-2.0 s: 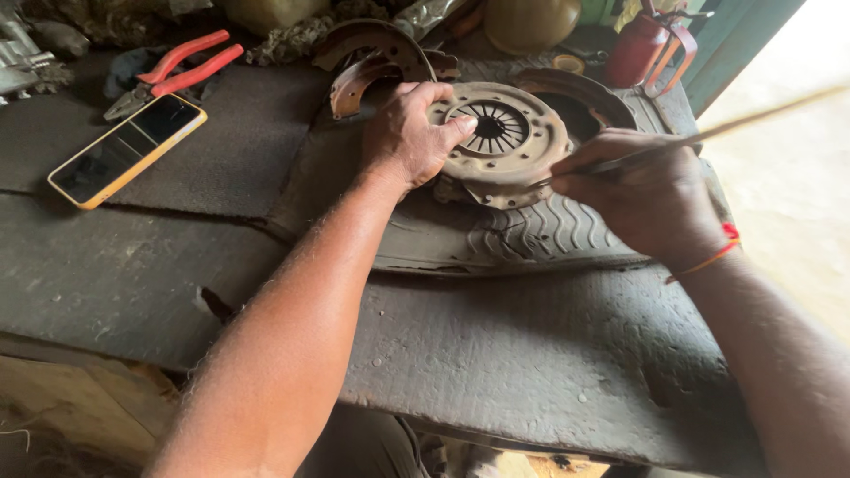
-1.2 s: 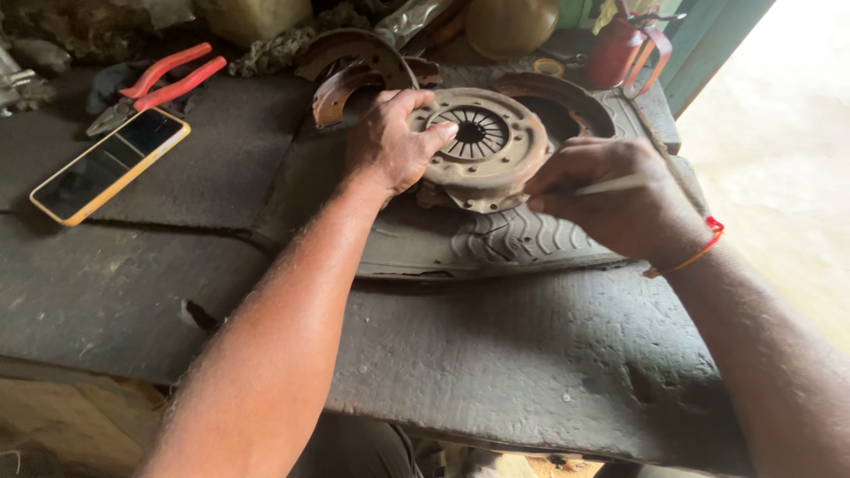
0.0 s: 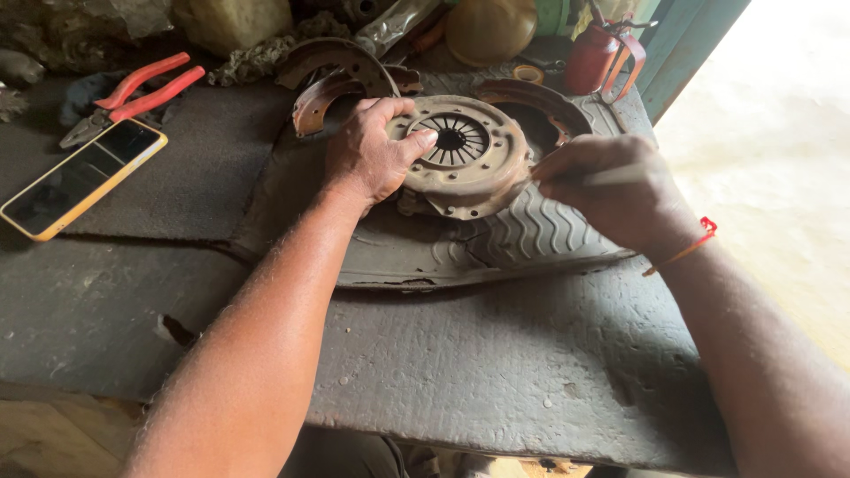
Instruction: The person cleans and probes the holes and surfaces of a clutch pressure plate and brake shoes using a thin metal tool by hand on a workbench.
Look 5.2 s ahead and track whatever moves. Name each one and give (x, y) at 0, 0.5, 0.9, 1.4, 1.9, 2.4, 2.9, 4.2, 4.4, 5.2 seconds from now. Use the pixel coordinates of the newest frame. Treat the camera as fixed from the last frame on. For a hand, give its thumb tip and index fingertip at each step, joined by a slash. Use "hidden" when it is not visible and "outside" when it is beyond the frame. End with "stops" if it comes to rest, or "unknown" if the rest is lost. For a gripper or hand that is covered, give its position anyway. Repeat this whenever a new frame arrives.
long thin hacksaw blade: (651, 171) (708, 170) (662, 70) (600, 63) (567, 74) (560, 85) (668, 82) (652, 145) (590, 172) (639, 129)
right hand: (546, 182)/(541, 170) (542, 170)/(542, 162) (541, 143)/(547, 127) (522, 149)/(529, 132) (507, 141)/(516, 124) (490, 155)/(495, 146) (534, 145)/(537, 132) (500, 197)/(505, 183) (518, 186)/(521, 176) (505, 192)/(509, 180)

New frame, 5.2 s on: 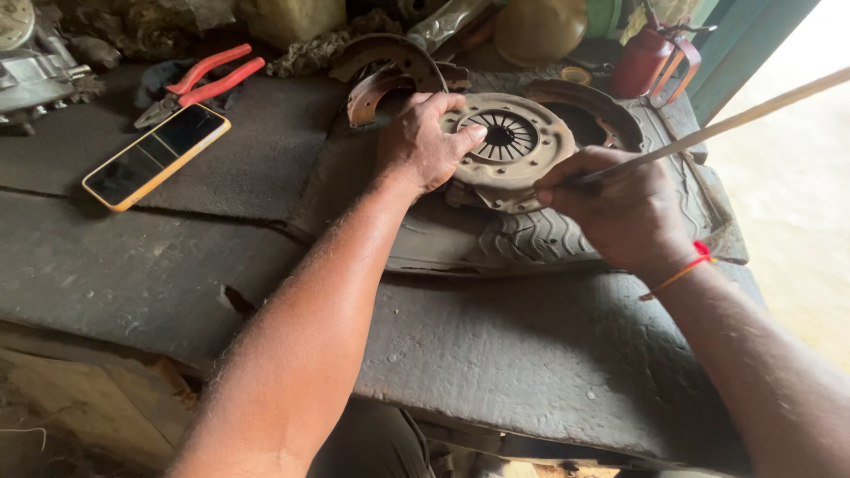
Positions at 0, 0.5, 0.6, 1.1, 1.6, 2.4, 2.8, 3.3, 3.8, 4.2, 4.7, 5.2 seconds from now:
round metal clutch pressure plate: (499, 147) (498, 149) (500, 149) (504, 148) (499, 151) (510, 156) stops
long thin hacksaw blade: (697, 137) (697, 158) (686, 154) (725, 109) (789, 109) (804, 92) (801, 109) (797, 105) (782, 124) (717, 107) (750, 119) (678, 123)
left hand: (481, 135)/(458, 104) (481, 135)/(458, 107) (483, 135)/(460, 107) (488, 137)/(468, 107) (494, 239)/(504, 145) (534, 240)/(522, 148) (526, 233)/(527, 149) stops
right hand: (553, 193)/(558, 181) (532, 199)/(536, 190) (528, 202)/(532, 191) (584, 172)/(584, 162) (643, 134)/(632, 120) (660, 140)/(621, 151) (623, 162)/(600, 159) (623, 157)/(602, 156) (614, 154)/(595, 146) (613, 164)/(586, 168) (611, 138)/(598, 154) (590, 157)/(580, 173)

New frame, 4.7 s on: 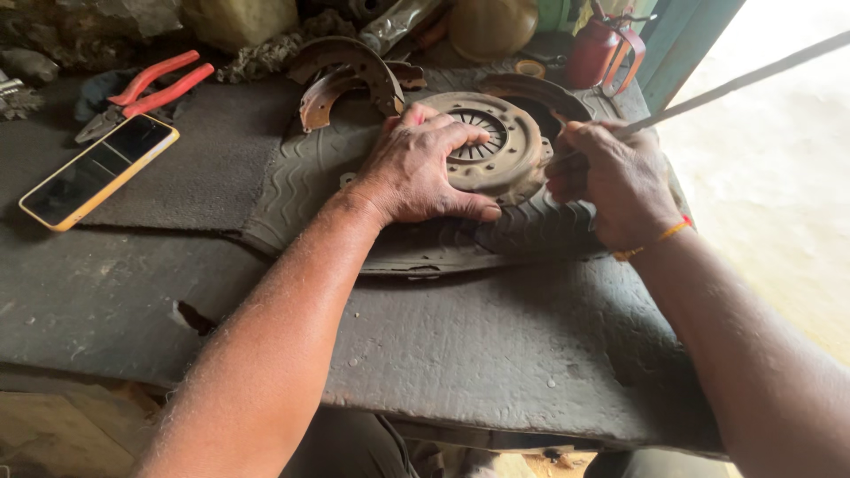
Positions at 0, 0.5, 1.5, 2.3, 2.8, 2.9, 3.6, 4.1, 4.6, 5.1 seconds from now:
long thin hacksaw blade: (704, 98) (635, 105) (669, 108) (629, 125) (629, 117) (631, 124) (686, 81) (690, 83) (733, 63) (777, 87)
left hand: (495, 226)/(486, 138) (496, 227)/(487, 138) (495, 226)/(487, 139) (496, 225)/(488, 137) (497, 227)/(487, 139) (496, 227)/(487, 139) (494, 222)/(489, 138) (496, 223)/(493, 142) (521, 231)/(493, 123) (481, 240)/(475, 138)
right hand: (571, 123)/(560, 141) (552, 144)/(543, 160) (561, 139)/(552, 153) (555, 142)/(545, 154) (557, 144)/(546, 160) (559, 140)/(549, 155) (572, 137)/(561, 153) (580, 129)/(568, 146) (580, 121)/(572, 130) (579, 127)/(574, 130)

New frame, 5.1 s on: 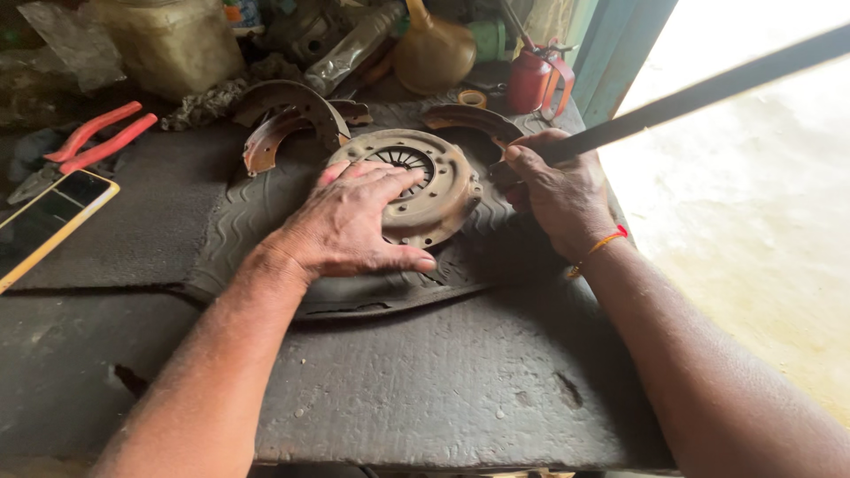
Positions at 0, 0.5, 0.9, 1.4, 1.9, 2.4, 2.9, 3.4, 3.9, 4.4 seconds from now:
long thin hacksaw blade: (684, 102) (623, 92) (611, 107) (621, 98) (589, 110) (566, 142) (540, 142) (569, 134) (471, 129) (514, 89)
left hand: (429, 269)/(417, 169) (434, 264)/(417, 163) (437, 263)/(418, 161) (411, 201)/(381, 145) (388, 178)/(361, 142) (393, 181)/(369, 146) (385, 179)/(362, 151) (388, 171)/(363, 136) (389, 173)/(365, 139) (373, 154)/(369, 137)
right hand: (513, 151)/(511, 153) (503, 158)/(500, 164) (500, 158)/(502, 163) (497, 167)/(498, 177) (493, 165)/(492, 179) (495, 164)/(496, 167) (487, 158)/(490, 161) (479, 163)/(477, 174) (440, 183)/(444, 185) (469, 155)/(465, 157)

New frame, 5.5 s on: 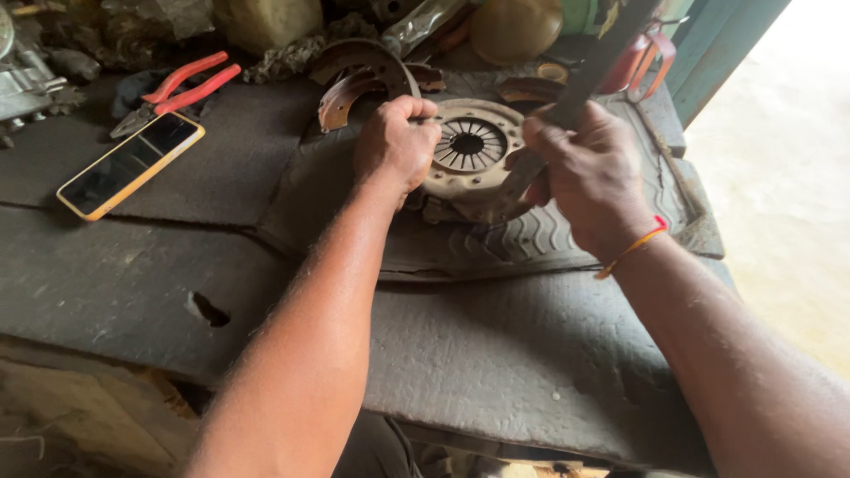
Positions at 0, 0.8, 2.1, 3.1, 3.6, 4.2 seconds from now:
long thin hacksaw blade: (591, 73) (607, 79) (634, 92) (636, 94) (638, 83) (646, 86)
right hand: (545, 113)/(542, 116) (546, 119)/(551, 118) (560, 152)/(553, 153) (564, 145)/(556, 160) (569, 151)/(561, 153) (565, 146)/(560, 144)

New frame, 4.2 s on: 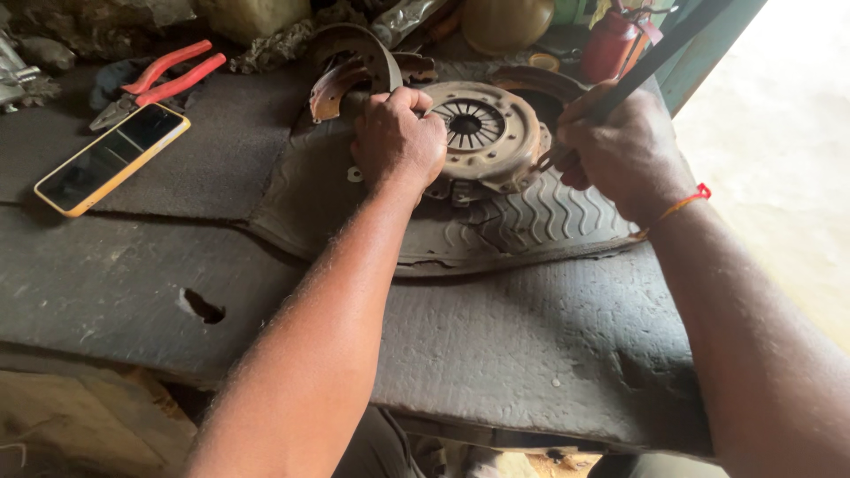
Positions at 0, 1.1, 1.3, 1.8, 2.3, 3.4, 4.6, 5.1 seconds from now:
long thin hacksaw blade: (644, 69) (730, 71) (702, 61) (696, 55) (678, 62) (691, 105) (706, 112) (757, 105)
left hand: (428, 120)/(425, 105) (426, 120)/(424, 108) (425, 120)/(422, 107) (426, 119)/(423, 106) (426, 121)/(422, 107) (428, 123)/(425, 111) (433, 121)/(428, 106) (535, 201)/(511, 135)
right hand: (562, 130)/(557, 129) (588, 106)/(583, 101) (570, 122)/(564, 120) (567, 119)/(562, 115) (570, 123)/(566, 123) (564, 162)/(559, 144) (562, 151)/(566, 141) (600, 115)/(595, 115)

